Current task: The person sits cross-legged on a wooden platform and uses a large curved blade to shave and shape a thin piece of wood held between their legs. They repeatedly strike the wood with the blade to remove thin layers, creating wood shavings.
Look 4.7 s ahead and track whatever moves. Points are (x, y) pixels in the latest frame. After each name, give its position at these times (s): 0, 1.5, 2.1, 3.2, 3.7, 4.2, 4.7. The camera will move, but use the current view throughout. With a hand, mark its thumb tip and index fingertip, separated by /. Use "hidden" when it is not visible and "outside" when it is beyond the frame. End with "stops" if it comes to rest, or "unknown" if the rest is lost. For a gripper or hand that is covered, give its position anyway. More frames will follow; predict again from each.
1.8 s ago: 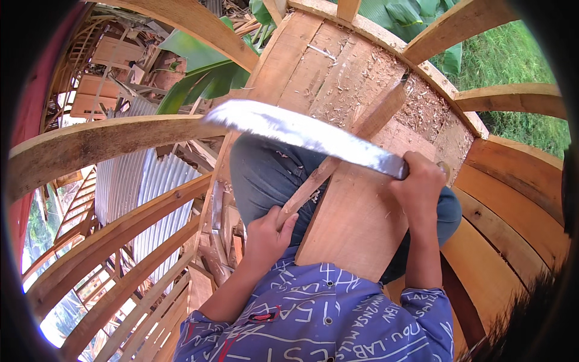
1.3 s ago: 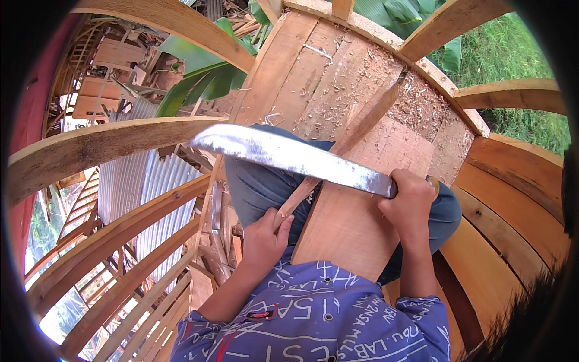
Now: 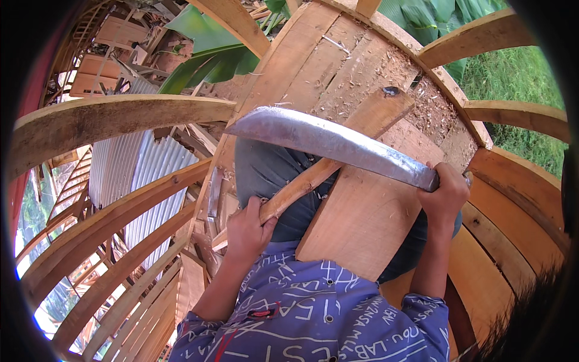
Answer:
large curved machete: (344, 145) (335, 124) (342, 131) (334, 147) (367, 108) (337, 133) (345, 130)
left hand: (276, 214)/(262, 206) (284, 210)/(268, 201) stops
right hand: (428, 168)/(435, 174) (413, 177)/(418, 174) (420, 179)/(424, 173) (422, 181)/(426, 178) (428, 178)/(434, 173) (425, 175)/(429, 171) (421, 176)/(425, 170)

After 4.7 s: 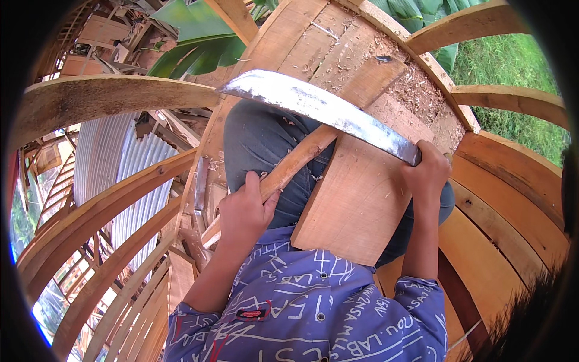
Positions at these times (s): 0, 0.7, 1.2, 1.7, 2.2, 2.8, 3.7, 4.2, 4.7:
large curved machete: (337, 113) (409, 93) (457, 104) (480, 121) (480, 130) (484, 143) (496, 211) (493, 186) (491, 146)
carved wooden stick with paddle end: (317, 142) (317, 140) (345, 158) (351, 152) (439, 67) (269, 68) (340, 194) (350, 190) (335, 152)
left hand: (278, 192)/(259, 186) (270, 194)/(254, 188) (306, 198)/(283, 180) (306, 196)/(281, 179) (385, 160)/(358, 154) (429, 161)/(425, 148) (392, 214)/(392, 199) (237, 212)/(231, 180) (245, 235)/(237, 212)
right hand: (414, 157)/(418, 151) (409, 188)/(415, 201) (414, 196)/(419, 211) (427, 193)/(429, 206) (427, 193)/(429, 206) (428, 194)/(428, 206) (451, 195)/(452, 208) (447, 177)/(450, 190) (423, 178)/(427, 192)

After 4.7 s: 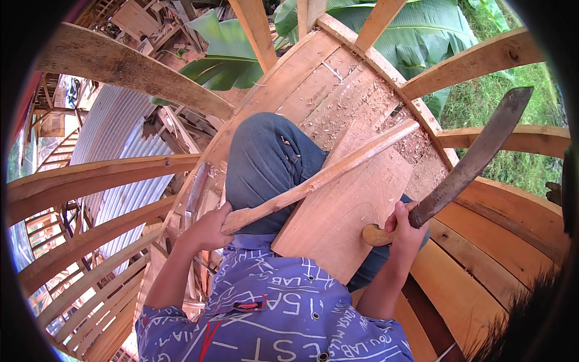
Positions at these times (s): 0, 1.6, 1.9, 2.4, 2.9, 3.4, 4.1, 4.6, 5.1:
large curved machete: (463, 174) (335, 144) (337, 129) (375, 109) (363, 112) (356, 112) (336, 118) (333, 128) (372, 107)
carved wooden stick with paddle end: (324, 177) (322, 185) (327, 179) (325, 181) (314, 170) (301, 163) (294, 152) (298, 161) (300, 156)
left hand: (231, 238)/(227, 216) (227, 239)/(233, 214) (228, 239)/(233, 215) (226, 239)/(230, 217) (220, 237)/(227, 218) (218, 237)/(220, 218) (231, 234)/(226, 209) (223, 236)/(223, 215) (221, 235)/(220, 216)
right hand: (399, 202)/(402, 215) (399, 190)/(404, 185) (390, 193)/(396, 189) (411, 180)/(414, 180) (412, 162)/(419, 167) (409, 166)/(413, 166) (389, 161)/(394, 162) (389, 164)/(394, 164) (406, 167)/(410, 170)

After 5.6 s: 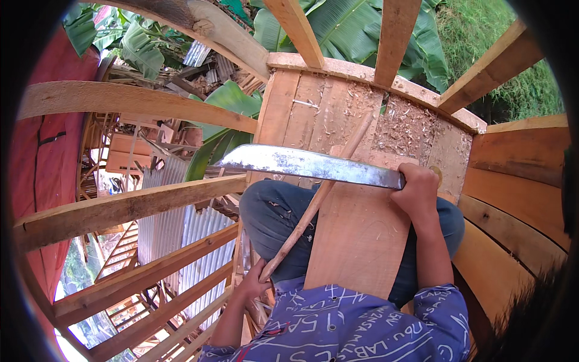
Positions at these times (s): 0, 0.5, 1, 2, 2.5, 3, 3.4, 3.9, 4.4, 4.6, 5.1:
large curved machete: (326, 167) (327, 163) (355, 114) (304, 191) (301, 216) (315, 206) (303, 199) (326, 146) (318, 211) (322, 207) (314, 204)
carved wooden stick with paddle end: (319, 196) (316, 196) (313, 191) (312, 194) (310, 194) (318, 190) (320, 198) (320, 194) (314, 190) (317, 187) (310, 185)
left hand: (270, 285)/(267, 270) (268, 284)/(267, 268) (268, 283)/(265, 268) (277, 282)/(268, 263) (282, 279)/(268, 264) (275, 284)/(270, 265) (276, 284)/(271, 264) (274, 284)/(272, 265) (282, 280)/(271, 265) stops
right hand: (393, 177)/(401, 178) (396, 179)/(402, 177) (413, 168)/(418, 167) (379, 194)/(383, 188) (365, 203)/(370, 199) (382, 188)/(387, 185) (382, 194)/(384, 191) (400, 185)/(403, 178) (382, 192)/(392, 192) (387, 186)/(398, 189) (377, 194)/(385, 191)

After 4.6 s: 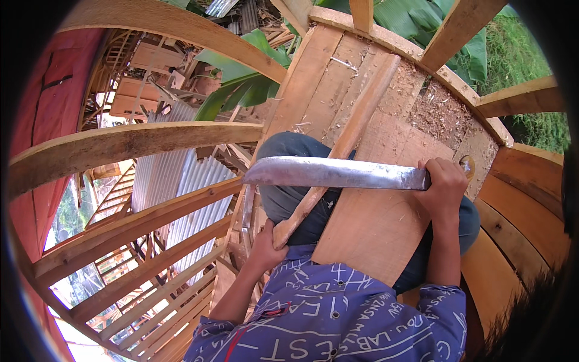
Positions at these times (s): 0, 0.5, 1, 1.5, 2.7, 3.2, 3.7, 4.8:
large curved machete: (348, 174) (340, 169) (367, 104) (386, 91) (349, 165) (341, 164) (340, 118) (337, 142)
carved wooden stick with paddle end: (339, 152) (332, 148) (328, 144) (334, 148) (361, 167) (363, 165) (360, 165) (339, 159)
left hand: (285, 245)/(276, 228) (283, 243)/(273, 228) (283, 243)/(273, 225) (278, 244)/(271, 225) (280, 236)/(278, 227) (283, 236)/(280, 228) (283, 235)/(279, 228) (277, 234)/(274, 232)
right hand: (420, 168)/(430, 174) (408, 173)/(417, 172) (430, 165)/(436, 164) (443, 152)/(449, 150) (425, 162)/(434, 174) (419, 179)/(427, 186) (414, 168)/(420, 172) (409, 165)/(412, 158)

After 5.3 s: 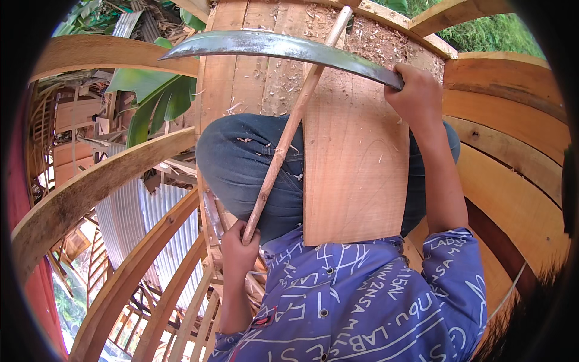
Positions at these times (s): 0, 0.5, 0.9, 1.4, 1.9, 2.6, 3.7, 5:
large curved machete: (299, 50) (274, 88) (274, 59) (296, 49) (300, 44) (403, 19) (314, 45) (302, 32)
carved wooden stick with paddle end: (291, 127) (283, 125) (286, 124) (283, 125) (281, 124) (269, 120) (296, 126) (274, 118)
right hand: (390, 79)/(393, 75) (366, 82)/(372, 81) (366, 95)/(371, 91) (382, 74)/(389, 76) (380, 73)/(385, 70) (417, 53)/(420, 55) (403, 64)/(407, 64) (381, 70)/(385, 69)

